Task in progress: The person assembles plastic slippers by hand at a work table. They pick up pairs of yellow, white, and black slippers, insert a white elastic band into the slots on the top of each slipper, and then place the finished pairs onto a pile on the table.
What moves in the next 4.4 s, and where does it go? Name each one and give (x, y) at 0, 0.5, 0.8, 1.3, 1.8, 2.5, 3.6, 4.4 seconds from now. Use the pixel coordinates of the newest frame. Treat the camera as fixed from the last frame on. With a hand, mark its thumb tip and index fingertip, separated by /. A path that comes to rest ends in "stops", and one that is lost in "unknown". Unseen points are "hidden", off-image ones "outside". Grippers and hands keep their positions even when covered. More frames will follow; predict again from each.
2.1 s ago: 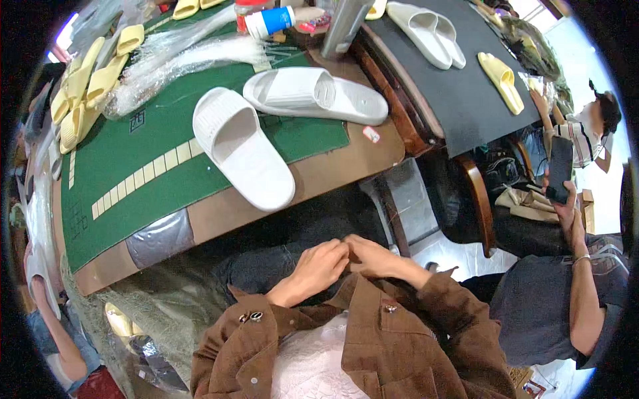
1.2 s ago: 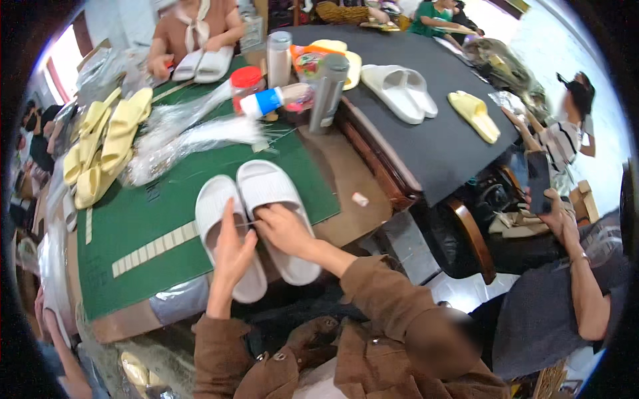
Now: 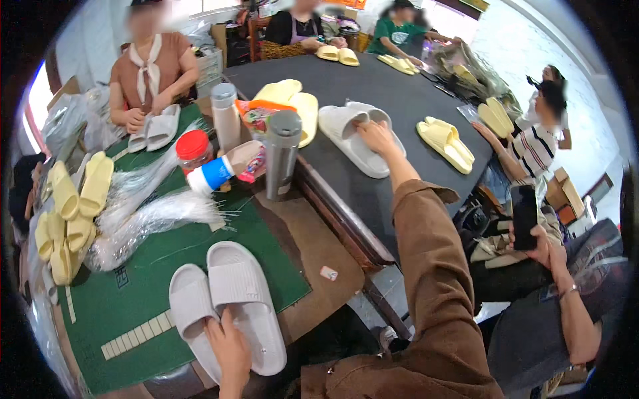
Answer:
white slipper: (198, 319) (196, 318) (193, 322) (174, 347) (157, 363) (159, 367) (151, 374) (90, 384)
white slipper: (246, 305) (243, 307) (243, 312) (211, 334) (186, 343) (185, 351) (175, 361) (93, 363)
white slipper: (352, 141) (362, 193) (333, 274) (258, 321) (239, 328) stops
white slipper: (382, 128) (387, 163) (350, 223) (282, 276) (265, 290) (265, 308) stops
thin clear plastic tie: hidden hidden hidden (169, 262) (169, 262) (185, 249) (268, 309) (315, 309)
left hand: (234, 332)/(224, 311) (229, 332)/(218, 310) (229, 330)/(219, 309) (207, 353)/(194, 334) (186, 357)/(170, 341) (191, 360)/(173, 344) (186, 370)/(168, 356) (98, 374)/(85, 363)
right hand: (359, 127)/(356, 128) (377, 174)/(377, 172) (357, 248)/(357, 246) (279, 306)/(281, 304) (254, 314)/(257, 311) (211, 233)/(208, 231) (298, 334)/(300, 331) (340, 300)/(343, 301)

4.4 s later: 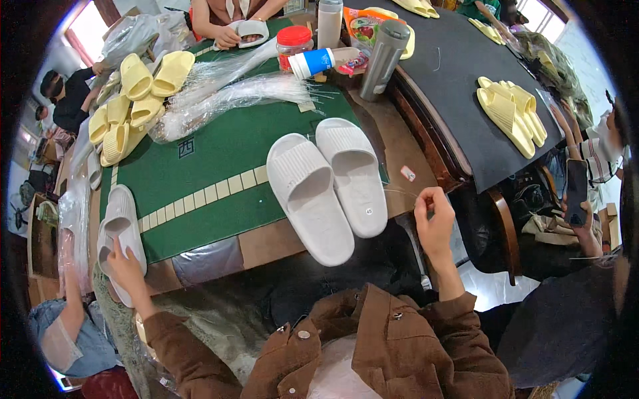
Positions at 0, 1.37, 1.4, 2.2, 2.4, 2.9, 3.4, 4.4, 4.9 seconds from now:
white slipper: (310, 199) (308, 198) (309, 197) (302, 214) (301, 215) (306, 211) (306, 210) (302, 210) (304, 216)
white slipper: (352, 177) (350, 175) (351, 175) (349, 189) (349, 190) (352, 194) stops
thin clear plastic tie: (399, 193) (337, 186) (338, 185) (333, 188) (334, 189) (359, 144) (317, 132) (310, 136) (309, 128)
left hand: (124, 248)/(114, 236) (345, 193)/(321, 172) (346, 193)/(322, 173) (334, 208)/(318, 198) (342, 195)/(322, 194) (339, 188)/(324, 189) (339, 192)/(324, 188) (322, 219)/(309, 201) (308, 133)/(305, 132)
right hand: (420, 198)/(423, 199) (360, 182)/(355, 170) (363, 180)/(357, 168) (352, 195)/(344, 178) (356, 190)/(344, 174) (369, 131)/(370, 133) (323, 125)/(328, 123) (312, 127)/(308, 120) (313, 127)/(310, 121)

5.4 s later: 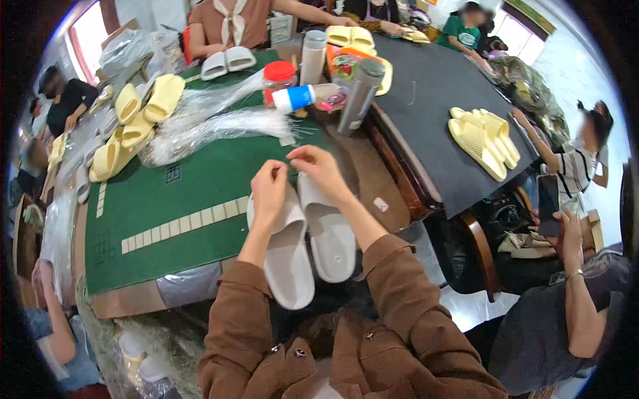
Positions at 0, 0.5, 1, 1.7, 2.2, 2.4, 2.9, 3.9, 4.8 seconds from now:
white slipper: (283, 242) (283, 242) (283, 242) (283, 242) (283, 242) (283, 242) (283, 242) (267, 234) (110, 268)
white slipper: (327, 224) (327, 224) (327, 224) (327, 224) (327, 224) (327, 224) (327, 224) (319, 216) (123, 243)
yellow slipper: (477, 148) (477, 148) (477, 148) (429, 163) (435, 163) (435, 163) (428, 163) (353, 204) (239, 225)
yellow slipper: (493, 138) (493, 138) (493, 138) (493, 138) (464, 132) (459, 132) (451, 150) (384, 203) (286, 206)
thin clear plastic tie: (288, 163) (282, 168) (282, 162) (294, 174) (289, 175) (294, 176) (298, 169) (286, 163) hidden
left hand: (283, 166)/(283, 167) (287, 171)/(282, 174) (279, 168)/(285, 175) (288, 182)/(289, 181) (287, 189)/(291, 185) (290, 190)/(295, 185) (297, 186)/(299, 180) (313, 229)/(318, 202) (116, 250)/(110, 237)
right hand: (294, 162)/(290, 157) (283, 168)/(282, 166) (438, 133)/(434, 127) (436, 164)/(437, 163) (459, 143)/(468, 130) (460, 138)/(464, 136) (438, 152)/(447, 157) (372, 195)/(381, 200) (259, 221)/(257, 208)

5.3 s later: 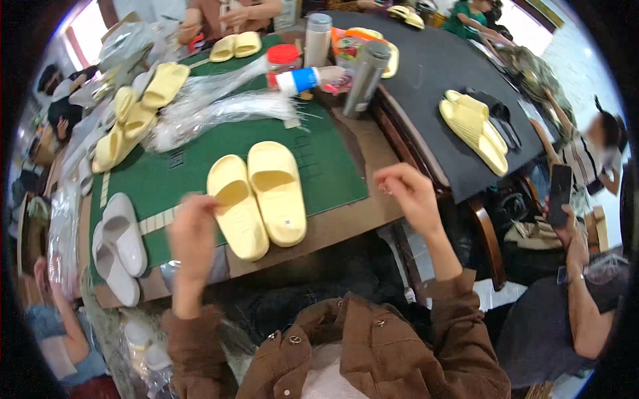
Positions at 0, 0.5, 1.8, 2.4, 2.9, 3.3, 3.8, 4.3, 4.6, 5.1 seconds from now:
thin clear plastic tie: (369, 185) (285, 177) (270, 136) (265, 144) (270, 144) (278, 146) (275, 154) (283, 159) stops
left hand: (204, 212)/(212, 201) (232, 210)/(245, 206) (268, 149)/(266, 140) (248, 149)/(250, 144) (262, 152)/(261, 154) (272, 152)/(269, 152) (267, 157)/(269, 153) (268, 171)/(280, 157) stops
right hand: (388, 181)/(378, 172) (308, 169)/(303, 161) (277, 143)/(278, 139) (280, 142)/(278, 141) (278, 149)/(275, 142) (282, 148)/(282, 144) (332, 77)/(314, 79) (303, 89)/(283, 69) (291, 84)/(274, 66) (296, 89)/(272, 75)

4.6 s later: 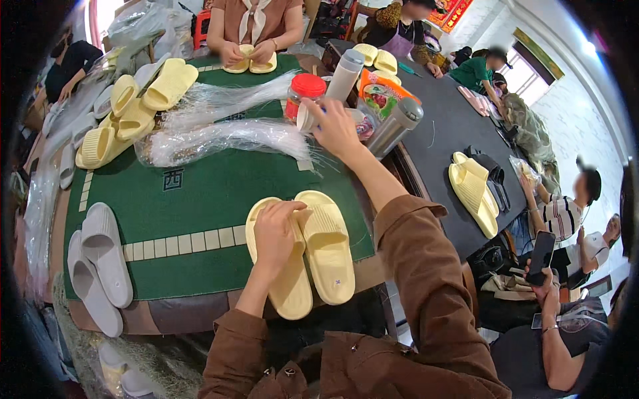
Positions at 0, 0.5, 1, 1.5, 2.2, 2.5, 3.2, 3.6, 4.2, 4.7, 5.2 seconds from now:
yellow slipper: (281, 259) (281, 259) (281, 259) (281, 259) (281, 259) (285, 251) (208, 252) (101, 263) (88, 284) stops
yellow slipper: (324, 246) (324, 246) (324, 246) (324, 246) (324, 246) (330, 245) (253, 240) (127, 245) (104, 258) stops
yellow slipper: (473, 199) (473, 199) (473, 199) (473, 199) (473, 199) (479, 200) (391, 257) (288, 255) (276, 257) stops
yellow slipper: (478, 183) (478, 183) (478, 183) (478, 183) (478, 183) (484, 175) (418, 217) (330, 234) (323, 242) stops
stacked blue and white paper cups: (313, 118) (312, 121) (320, 112) (354, 102) stops
thin clear plastic tie: hidden (370, 230) (370, 230) (370, 230) (370, 230) hidden hidden hidden hidden (298, 341) (318, 315)
left hand: (288, 219)/(300, 206) (288, 220)/(302, 207) (287, 219)/(302, 207) (289, 222)/(299, 209) (278, 218)/(296, 193) (303, 263)/(323, 241) (244, 258)/(254, 236) (114, 261)/(121, 242) (160, 259)/(158, 228) (182, 275)/(170, 235) (284, 263)/(290, 263)
right hand: (317, 123)/(305, 99) (319, 128)/(299, 108) (329, 122)/(334, 110) (359, 104)/(369, 97) (479, 184)/(480, 176) (486, 199)/(489, 190) (416, 238)/(420, 230) (307, 235)/(320, 229) (296, 274)/(293, 240) (351, 343)/(342, 343) (339, 277)/(331, 271)

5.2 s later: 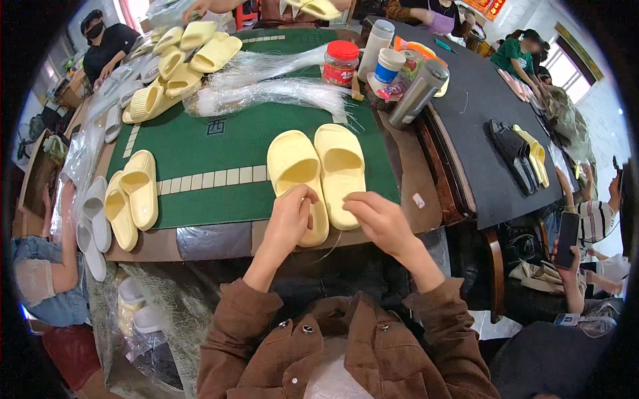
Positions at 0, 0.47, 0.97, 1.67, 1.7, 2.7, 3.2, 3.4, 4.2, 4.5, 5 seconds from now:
yellow slipper: (298, 186) (294, 188) (296, 204) (295, 206) (295, 206) (297, 206) (297, 205) (296, 204) (296, 207) stops
yellow slipper: (341, 175) (338, 176) (344, 195) (344, 197) stops
thin clear plastic tie: (332, 247) (322, 192) (324, 203) hidden hidden (305, 151) (311, 148) (308, 148) (298, 155) (303, 155) (294, 158)
left hand: (307, 200)/(312, 201) (324, 189)/(304, 168) (331, 205)/(314, 194) (336, 200)/(315, 195) (336, 196)/(314, 194) (339, 197)/(317, 185) (340, 194)/(316, 181) (339, 191)/(311, 174) (340, 192)/(313, 175) (305, 206)/(305, 197) (298, 210)/(299, 202)
right hand: (358, 215)/(349, 206) (336, 173)/(332, 164) (337, 194)/(334, 181) (340, 198)/(334, 185) (340, 199)/(334, 186) (301, 151)/(304, 147) (315, 137)/(310, 136) (309, 138)/(306, 139) (302, 151)/(305, 149) (304, 147)/(305, 145) (300, 152)/(297, 151)

